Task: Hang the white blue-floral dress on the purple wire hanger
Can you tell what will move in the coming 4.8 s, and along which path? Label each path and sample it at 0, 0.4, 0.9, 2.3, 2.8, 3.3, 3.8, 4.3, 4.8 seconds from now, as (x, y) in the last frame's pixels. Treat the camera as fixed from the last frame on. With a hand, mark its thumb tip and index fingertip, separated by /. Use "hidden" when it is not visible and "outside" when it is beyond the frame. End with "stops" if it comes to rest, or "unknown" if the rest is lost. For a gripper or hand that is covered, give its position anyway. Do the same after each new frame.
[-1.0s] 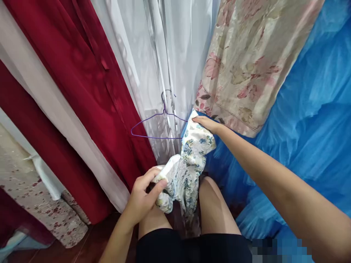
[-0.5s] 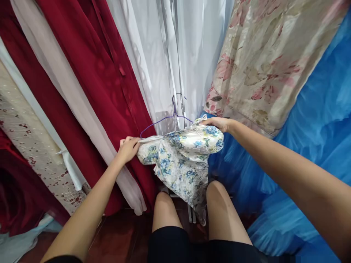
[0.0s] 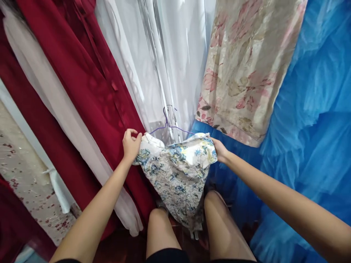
white blue-floral dress: (177, 172) (177, 174) (174, 178) (171, 175) (115, 226) (185, 173) (178, 178) (181, 174) (186, 172)
purple wire hanger: (167, 133) (168, 132) (168, 133) (149, 129) (142, 153) (187, 122) (177, 135) stops
left hand: (141, 133)/(139, 133) (151, 137)/(150, 136) (151, 135)/(148, 143) (142, 128)/(138, 137) (162, 143)/(178, 147) unknown

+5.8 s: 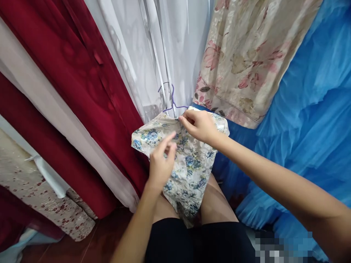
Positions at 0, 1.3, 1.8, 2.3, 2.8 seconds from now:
white blue-floral dress: (184, 159) (209, 174) (206, 183) (176, 159) (171, 159)
left hand: (176, 147)/(178, 136) (208, 157)/(210, 163) (189, 197)/(176, 192) (142, 149)/(144, 150) (128, 150)/(131, 152)
right hand: (181, 118)/(188, 125) (195, 187)/(191, 175) (211, 168)/(209, 167) (191, 128)/(192, 126) (193, 136)/(196, 136)

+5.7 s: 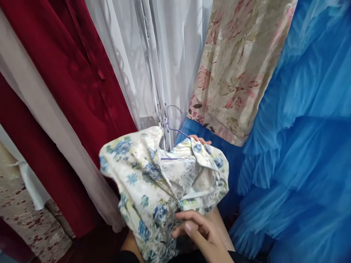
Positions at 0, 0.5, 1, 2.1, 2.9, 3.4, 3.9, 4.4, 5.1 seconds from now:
white blue-floral dress: hidden hidden (160, 172) (160, 166) (166, 166) (166, 164) (166, 161) (165, 158) (165, 165)
right hand: (186, 220)/(175, 217) (180, 217)/(172, 218) (174, 196)/(175, 199) (174, 197)/(176, 205) (172, 197)/(174, 208) (174, 201)/(179, 204) (177, 201)/(180, 204) (168, 152)/(172, 158) (166, 142)/(169, 146)

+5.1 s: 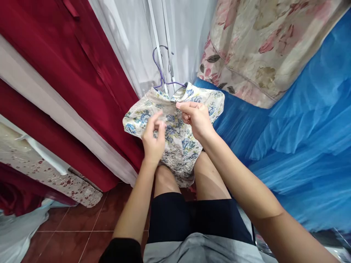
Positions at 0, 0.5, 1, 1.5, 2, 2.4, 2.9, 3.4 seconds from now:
white blue-floral dress: (175, 133) (174, 130) (181, 133) (189, 160) (204, 181) (188, 177) (167, 140) (172, 139)
left hand: (167, 126)/(166, 117) (153, 91)/(153, 97) unknown
right hand: (176, 105)/(179, 110) (176, 115)/(181, 119) (179, 140)/(182, 144) (192, 166)/(188, 162) (195, 199)/(199, 200) (209, 164)/(197, 159) (194, 114)/(188, 116) (197, 116)/(191, 117)

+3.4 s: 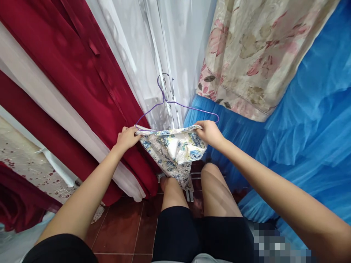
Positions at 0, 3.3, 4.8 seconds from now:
white blue-floral dress: (174, 151) (182, 150) (185, 153)
purple wire hanger: (169, 113) (180, 93) (177, 108)
left hand: (141, 135)/(140, 135) (155, 157)/(167, 152) (190, 182)/(185, 172)
right hand: (197, 129)/(192, 130) (201, 114)/(198, 82) (191, 175)/(193, 183)

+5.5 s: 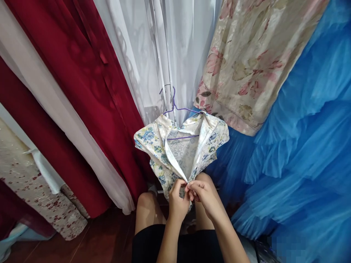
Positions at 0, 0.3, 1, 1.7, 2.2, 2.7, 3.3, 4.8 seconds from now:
white blue-floral dress: (181, 153) (179, 156) (179, 157) (190, 152) (195, 186) (195, 200) (206, 209) (181, 157)
left hand: (187, 189)/(189, 189) (191, 190)/(191, 192) (179, 126)/(181, 124) (148, 156)/(148, 156) (175, 174)/(178, 174) (185, 202)/(182, 183) (167, 198)/(163, 197) (138, 136)/(139, 136)
right hand: (188, 185)/(186, 193) (184, 138)/(181, 144) (181, 128)/(179, 135) (198, 159)/(194, 163) (212, 180)/(205, 178) (197, 204)/(189, 197) (221, 193)/(217, 189) (215, 114)/(206, 123)

